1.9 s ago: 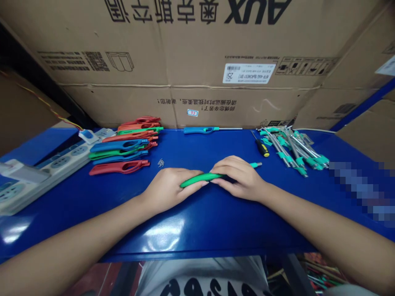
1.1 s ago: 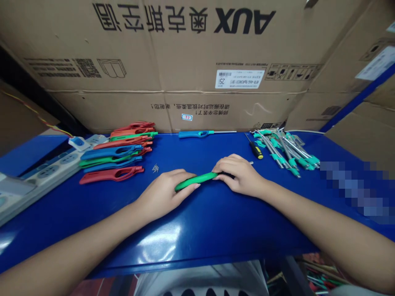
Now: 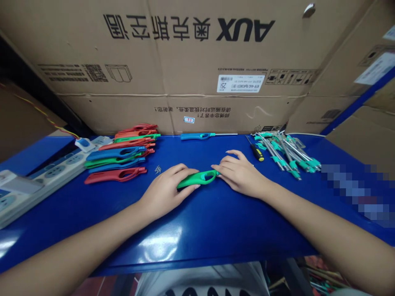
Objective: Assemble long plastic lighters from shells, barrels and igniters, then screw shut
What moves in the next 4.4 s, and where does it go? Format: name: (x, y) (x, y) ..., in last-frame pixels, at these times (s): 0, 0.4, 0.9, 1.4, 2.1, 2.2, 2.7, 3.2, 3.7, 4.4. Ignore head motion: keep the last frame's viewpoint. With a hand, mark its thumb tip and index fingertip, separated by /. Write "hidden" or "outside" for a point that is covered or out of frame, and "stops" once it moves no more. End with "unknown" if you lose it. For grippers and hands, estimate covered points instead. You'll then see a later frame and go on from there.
green long lighter: (201, 178) (201, 177) (203, 182) (205, 183) (212, 184) (213, 185) (212, 190) stops
black and yellow screwdriver: (256, 151) (256, 151) (256, 151) (256, 151) (253, 149) (252, 148) (189, 161) (174, 163) (182, 161) (201, 153)
small screw: hidden hidden hidden hidden hidden hidden hidden hidden (158, 167) (170, 160)
left hand: (199, 186)/(201, 175) (199, 184)/(200, 175) (202, 191)/(206, 181) (199, 189)/(202, 177) (193, 191)/(201, 181) (194, 193)/(201, 182) (201, 204)/(206, 190) (199, 204)/(207, 193) (201, 203)/(209, 192) (203, 191)/(206, 182)
right hand: (218, 174)/(211, 168) (219, 174)/(217, 172) (223, 179)/(217, 178) (222, 179)/(224, 178) (251, 152)/(256, 148) (253, 151)/(256, 147) (191, 158)/(187, 160) (181, 157)/(178, 160) (189, 157)/(185, 159) (213, 143)/(209, 147)

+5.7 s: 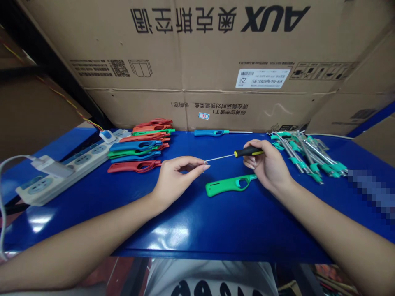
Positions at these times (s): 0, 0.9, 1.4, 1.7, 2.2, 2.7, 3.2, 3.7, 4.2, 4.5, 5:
green long lighter: (231, 184) (231, 184) (231, 184) (231, 184) (231, 184) (231, 184) (231, 184) (220, 186) (217, 189) (219, 188) (220, 187)
black and yellow screwdriver: (244, 152) (245, 153) (247, 153) (248, 153) (223, 141) (224, 148) (223, 152) (221, 156) (214, 155) stops
small screw: (205, 163) (207, 165) (208, 167) (209, 169) (214, 181) (215, 183) hidden hidden hidden hidden hidden
left hand: (209, 166)/(206, 166) (208, 168)/(208, 167) (209, 170)/(211, 170) (210, 173)/(212, 173) (217, 183)/(216, 185) (218, 186)/(218, 186) (219, 200)/(220, 178) (213, 195)/(220, 182) (213, 195)/(218, 188) (214, 196)/(215, 192) (215, 195)/(214, 193)
right hand: (250, 142)/(248, 148) (252, 142)/(251, 148) (255, 143)/(253, 149) (255, 141)/(252, 143) (213, 145)/(212, 115) (213, 160)/(213, 126) (213, 162)/(216, 132) (213, 165)/(213, 136) (211, 170)/(206, 133) (213, 169)/(207, 133) (214, 163)/(206, 130)

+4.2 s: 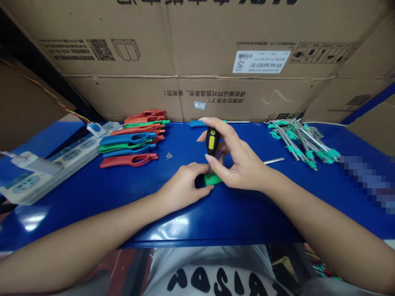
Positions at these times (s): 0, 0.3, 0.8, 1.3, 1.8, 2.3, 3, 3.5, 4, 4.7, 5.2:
green long lighter: (215, 179) (217, 178) (218, 178) (219, 176) (221, 177) (220, 177) (226, 175) (227, 175) (228, 177) (224, 177) (227, 176)
black and yellow screwdriver: (212, 145) (212, 144) (213, 142) (212, 141) (216, 146) (220, 150) (229, 151) (219, 147) (217, 144) (218, 153) (220, 152)
right hand: (209, 161)/(202, 120) (211, 159)/(203, 121) (211, 153)/(202, 117) (208, 152)/(203, 115) (206, 157)/(200, 128) (209, 155)/(203, 131) (216, 148)/(214, 138) (223, 136)/(204, 124) (214, 137)/(207, 118) (221, 145)/(200, 132) (218, 148)/(205, 132)

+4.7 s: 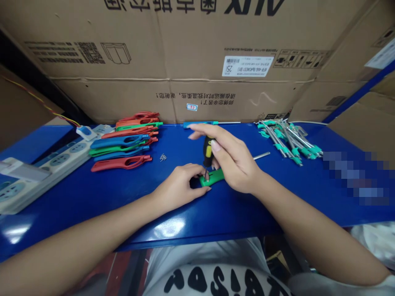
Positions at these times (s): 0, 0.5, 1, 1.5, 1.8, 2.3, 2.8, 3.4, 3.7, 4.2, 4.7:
black and yellow screwdriver: (209, 152) (210, 151) (217, 152) (211, 150) (216, 150) (206, 147) (206, 151) (215, 150) (211, 148) (214, 153) (208, 145)
right hand: (211, 144)/(190, 132) (208, 147)/(196, 133) (197, 162)/(199, 143) (208, 145)/(198, 131) (199, 154)/(202, 138) (206, 146)/(193, 126) (203, 149)/(191, 133) (201, 152)/(203, 140) (203, 151)/(201, 136) (207, 150)/(200, 136) (215, 137)/(196, 124)

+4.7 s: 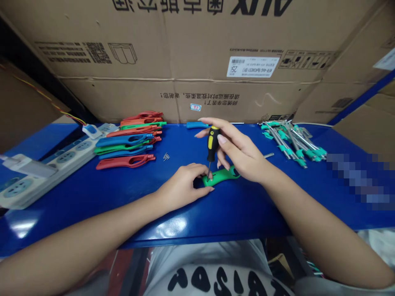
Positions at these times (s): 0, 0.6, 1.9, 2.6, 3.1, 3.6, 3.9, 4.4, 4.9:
green long lighter: (223, 174) (220, 177) (218, 178) (212, 181) (212, 182) (213, 182) (218, 161) (206, 130) (206, 130)
black and yellow screwdriver: (212, 145) (220, 153) (215, 158) (213, 155) (213, 152) (216, 157) (269, 111) (268, 132) (261, 138)
left hand: (212, 189)/(211, 183) (212, 189)/(211, 181) (212, 187)/(211, 181) (212, 186)/(213, 179) (210, 187)/(214, 179) (207, 187)/(213, 180) (197, 168)/(204, 159) (189, 135)/(195, 131) (190, 133)/(193, 130)
right hand: (220, 138)/(201, 124) (204, 160)/(203, 145) (212, 154)/(198, 141) (201, 154)/(197, 143) (204, 152)/(195, 136) (209, 157)/(193, 147) (266, 110)/(265, 103) (262, 132)/(258, 129) (257, 141)/(253, 135)

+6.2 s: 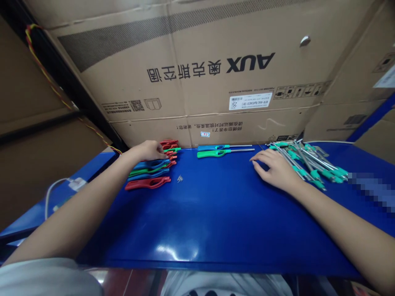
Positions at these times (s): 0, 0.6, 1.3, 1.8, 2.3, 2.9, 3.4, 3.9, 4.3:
orange-red lighter shell half: (168, 146) (181, 141) (222, 182) (228, 171) (231, 194) (228, 192) (226, 192) (219, 191) (221, 190)
metal barrel with igniter wires: hidden hidden hidden hidden hidden hidden (295, 156) (281, 144) (248, 167)
left hand: (168, 157)/(162, 158) (181, 146)/(177, 147) (214, 191)/(215, 171) (211, 186)/(213, 177) (215, 185)/(217, 175) (219, 198)/(221, 191) (217, 197)/(218, 192) (206, 195)/(210, 192) (218, 189)/(214, 163)
right hand: (254, 163)/(250, 163) (252, 162)/(248, 159) (240, 192)/(243, 188) (247, 169)/(249, 173) (253, 161)/(261, 171) (284, 160)/(288, 159) (289, 157)/(291, 157) (281, 145)/(281, 145) (252, 171)/(254, 169)

